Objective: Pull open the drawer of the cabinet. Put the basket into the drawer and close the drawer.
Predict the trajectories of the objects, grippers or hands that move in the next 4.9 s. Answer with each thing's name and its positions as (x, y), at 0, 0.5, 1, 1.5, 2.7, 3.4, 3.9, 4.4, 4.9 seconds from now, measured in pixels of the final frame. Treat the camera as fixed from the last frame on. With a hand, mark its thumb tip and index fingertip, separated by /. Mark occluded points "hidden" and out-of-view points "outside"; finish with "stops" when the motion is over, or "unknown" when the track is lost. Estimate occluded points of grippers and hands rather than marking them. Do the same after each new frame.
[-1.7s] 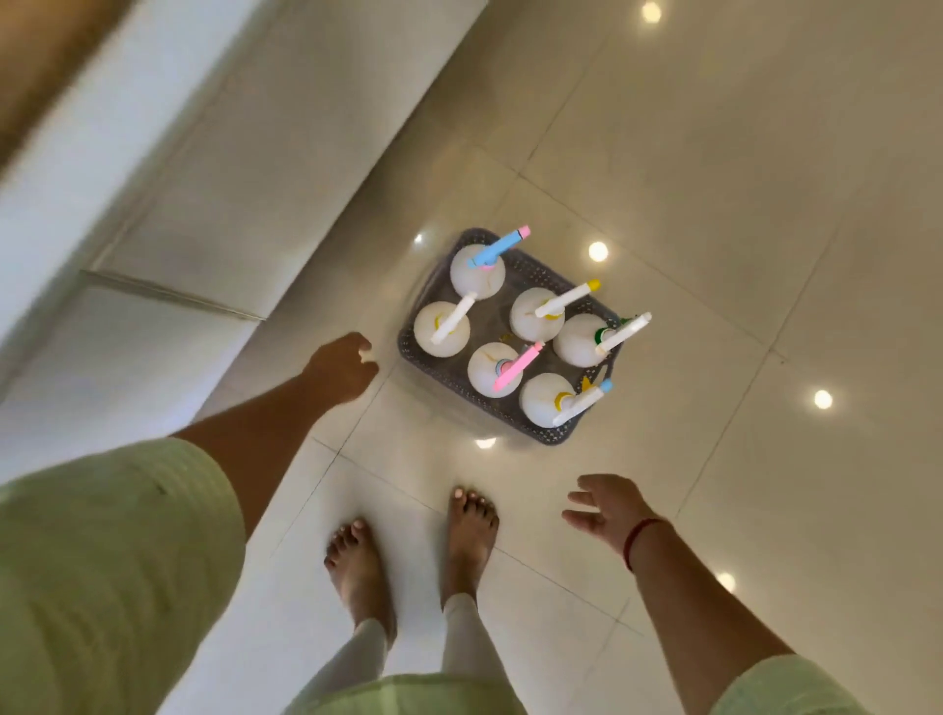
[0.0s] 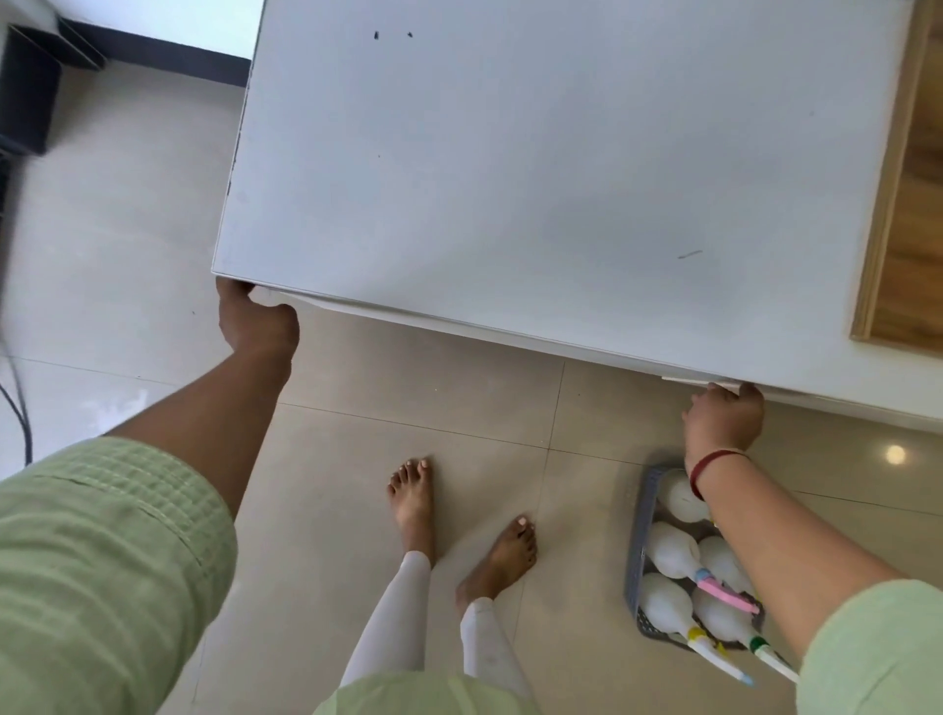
gray plastic basket of spray bottles: (698, 560) (698, 560) (698, 560) (698, 560) (698, 560) (698, 560) (695, 548) (744, 596) outside
white cabinet drawer: (486, 336) (477, 334) (501, 393) (487, 435) (414, 400) stops
left hand: (432, 467)/(427, 457) (412, 449)/(402, 427) (187, 416)/(234, 391) (173, 466)/(212, 430) (845, 599)/(871, 574) (746, 500)/(748, 474) (710, 475)/(706, 460) (758, 512)/(746, 495) (904, 563)/(881, 551)
right hand: (716, 397)/(729, 387) (665, 390)/(684, 378) (772, 506)/(707, 474) (700, 565)/(700, 572) (854, 708)/(832, 700) (734, 685)/(723, 691) (688, 629)/(689, 625) (745, 696)/(748, 693) outside

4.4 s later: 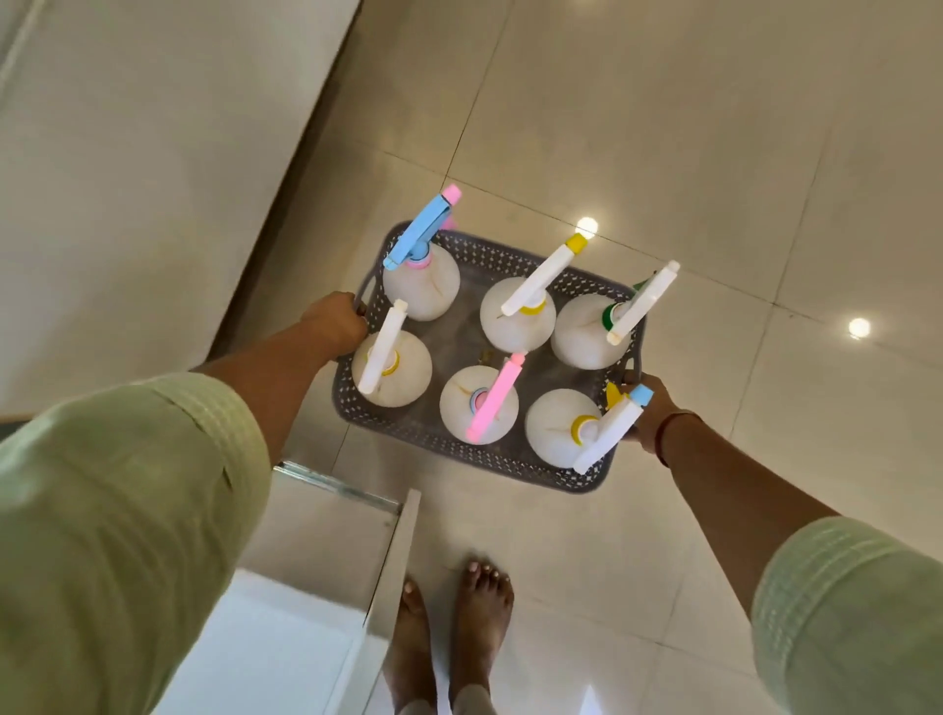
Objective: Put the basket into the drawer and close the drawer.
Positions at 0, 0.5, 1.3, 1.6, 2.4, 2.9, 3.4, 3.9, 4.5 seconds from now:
gray plastic basket of spray bottles: (488, 358) (494, 301) outside outside outside outside outside outside outside
left hand: (371, 323)/(360, 323) (210, 313)/(239, 310) outside outside outside outside outside outside outside
right hand: (608, 396)/(607, 389) (766, 307)/(789, 301) (22, 619)/outside outside (29, 677)/(74, 646) (120, 620)/(152, 596) (141, 599)/(168, 572) (171, 582)/(199, 562) (176, 610)/(192, 565)

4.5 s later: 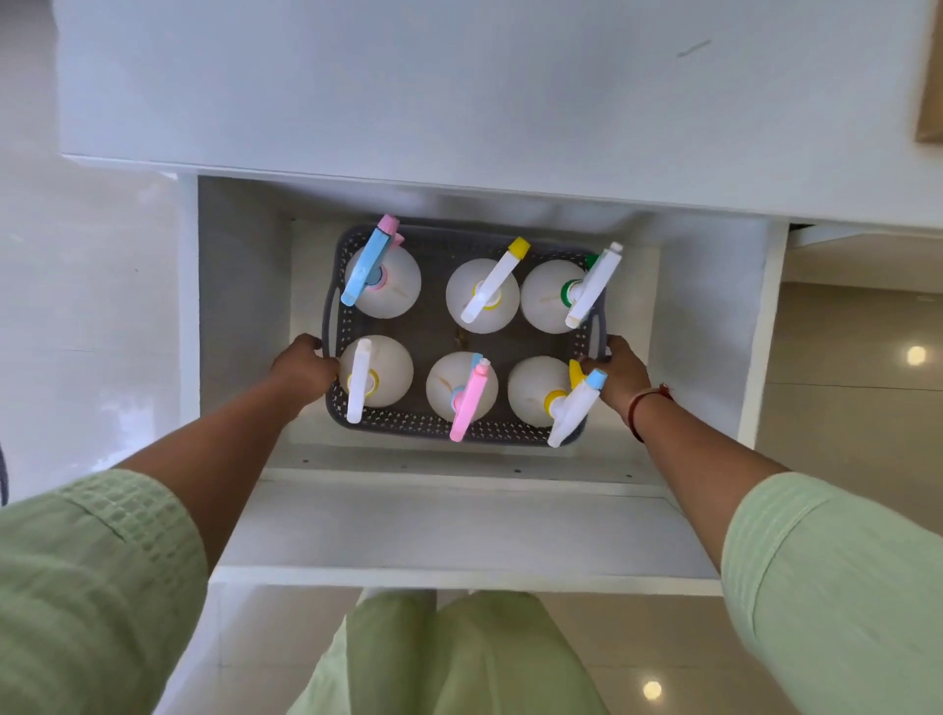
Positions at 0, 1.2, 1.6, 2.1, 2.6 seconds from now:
gray plastic basket of spray bottles: (464, 335) (470, 371) stops
white cabinet drawer: (479, 391) (487, 399) (480, 392) (473, 374) (485, 317)
left hand: (334, 360)/(320, 344) (355, 497)/(274, 383) (406, 600)/(366, 443) (392, 580)/(373, 440) (387, 443)/(372, 299)
right hand: (584, 357)/(595, 344) (623, 599)/(607, 509) (581, 619)/(569, 485) (588, 572)/(557, 491) (604, 447)/(626, 373)

